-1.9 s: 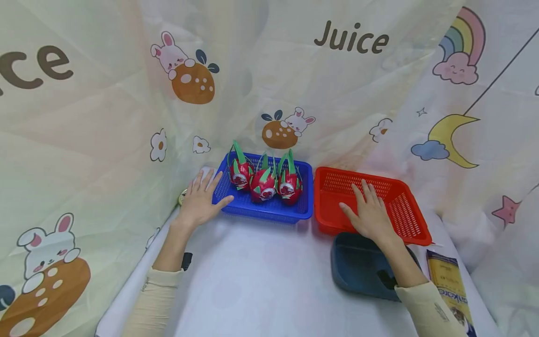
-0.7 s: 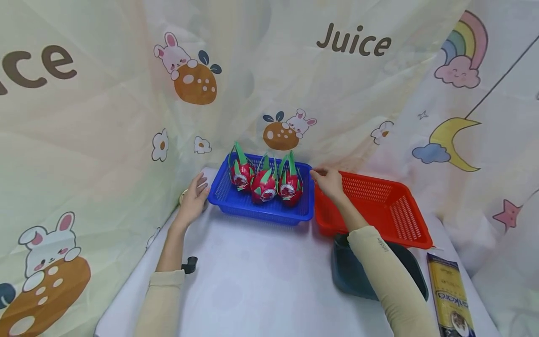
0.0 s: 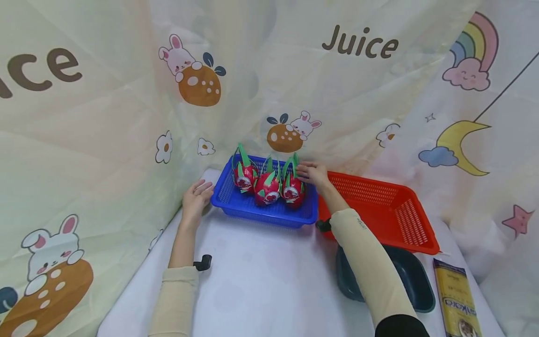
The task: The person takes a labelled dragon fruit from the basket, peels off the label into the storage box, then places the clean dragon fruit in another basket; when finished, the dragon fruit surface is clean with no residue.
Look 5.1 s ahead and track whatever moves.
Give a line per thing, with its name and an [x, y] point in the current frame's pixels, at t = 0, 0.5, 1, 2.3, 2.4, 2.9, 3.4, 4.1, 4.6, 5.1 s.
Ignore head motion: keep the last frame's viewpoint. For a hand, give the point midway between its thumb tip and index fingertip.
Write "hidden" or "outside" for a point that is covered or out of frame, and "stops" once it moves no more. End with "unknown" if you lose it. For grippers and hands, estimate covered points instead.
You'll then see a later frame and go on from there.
red dragon fruit: [293, 189] [293, 189] [293, 191] [300, 189] [300, 192] [301, 216] [302, 238] [295, 249] stops
red and white sticker label: [291, 194] [291, 194] [290, 195] [295, 198] [296, 201] [300, 226] [300, 249] [296, 259] stops
left hand: [208, 185] [209, 187] [208, 188] [210, 188] [210, 187] [209, 188] [209, 188] [209, 188] [206, 189] [233, 194]
right hand: [303, 164] [303, 166] [301, 167] [317, 162] [319, 164] [322, 187] [320, 210] [312, 223] [320, 228] [317, 239]

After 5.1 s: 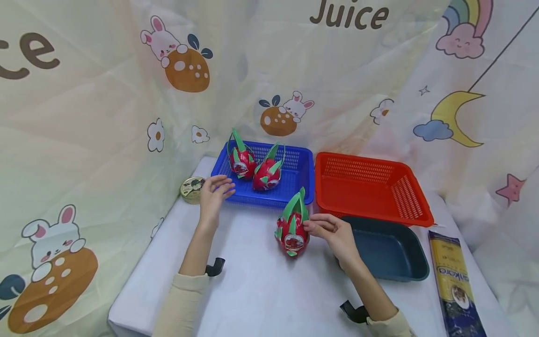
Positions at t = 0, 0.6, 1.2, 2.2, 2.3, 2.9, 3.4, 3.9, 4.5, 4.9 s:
red and white sticker label: [293, 242] [293, 242] [294, 244] [294, 247] [293, 247] [293, 249] [294, 247] [303, 239] [328, 233] [343, 228]
left hand: [228, 181] [275, 197] [287, 207] [285, 210] stops
right hand: [313, 221] [308, 230] [305, 236] [302, 237] [301, 238] [301, 243] [301, 236] [312, 229] [335, 222] [351, 218]

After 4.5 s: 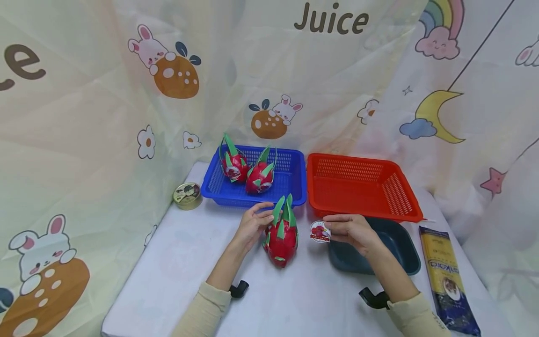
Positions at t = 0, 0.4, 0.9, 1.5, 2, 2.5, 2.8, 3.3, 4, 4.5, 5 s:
red dragon fruit: [281, 240] [281, 240] [281, 240] [281, 240] [281, 240] [281, 240] [281, 240] [281, 240] [279, 240] [282, 242] [307, 215]
red and white sticker label: [320, 232] [335, 227] [345, 231] [341, 238] stops
right hand: [327, 221] [343, 217] [352, 221] [352, 229] [351, 229] [353, 229] [348, 225] [319, 216] [293, 216] [293, 218] [320, 190]

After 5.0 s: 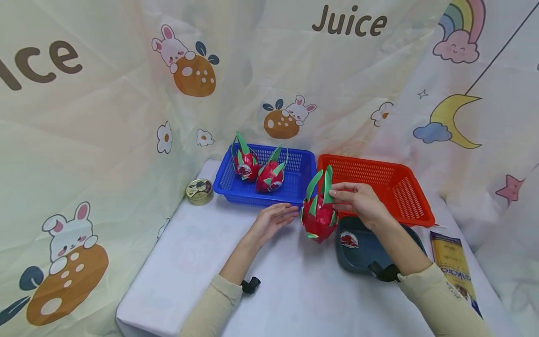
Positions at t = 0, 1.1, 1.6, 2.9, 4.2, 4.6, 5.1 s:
red dragon fruit: [319, 214] [346, 170] [337, 169] [328, 171] stops
red and white sticker label: [275, 186] [275, 186] [275, 186] [275, 186] [275, 186] [262, 183] [269, 181]
left hand: [289, 207] [322, 206] [321, 205] [310, 212] [265, 201] stops
right hand: [332, 190] [356, 152] [347, 155] [338, 153] [287, 157] [283, 156] [292, 152]

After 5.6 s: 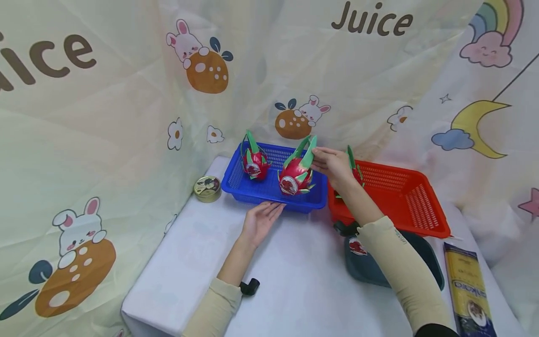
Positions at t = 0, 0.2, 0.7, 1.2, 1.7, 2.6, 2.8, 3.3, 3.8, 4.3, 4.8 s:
red dragon fruit: [296, 175] [300, 180] [305, 204] [304, 234] [302, 251] [292, 246] [292, 246] [293, 250] [300, 251] [297, 244] [297, 243]
red and white sticker label: [289, 185] [293, 190] [300, 217] [300, 248] [297, 265] [276, 249] [276, 248] [284, 255] [303, 257] [305, 247] [304, 248]
left hand: [271, 203] [272, 203] [273, 202] [272, 203] [272, 204] [286, 214] [287, 215] [289, 225] [291, 227] [288, 221] [289, 219]
right hand: [316, 148] [321, 150] [324, 172] [320, 203] [315, 222] [314, 219] [315, 219] [315, 214] [320, 234] [317, 239] [313, 240]

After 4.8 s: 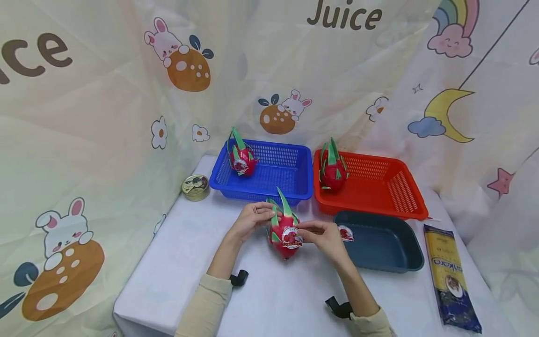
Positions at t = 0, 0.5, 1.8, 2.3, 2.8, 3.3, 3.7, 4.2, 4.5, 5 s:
red and white sticker label: [291, 238] [291, 239] [313, 225] [339, 218] [356, 227] [362, 234] stops
right hand: [300, 230] [297, 230] [323, 218] [349, 213] [365, 221] [372, 228] stops

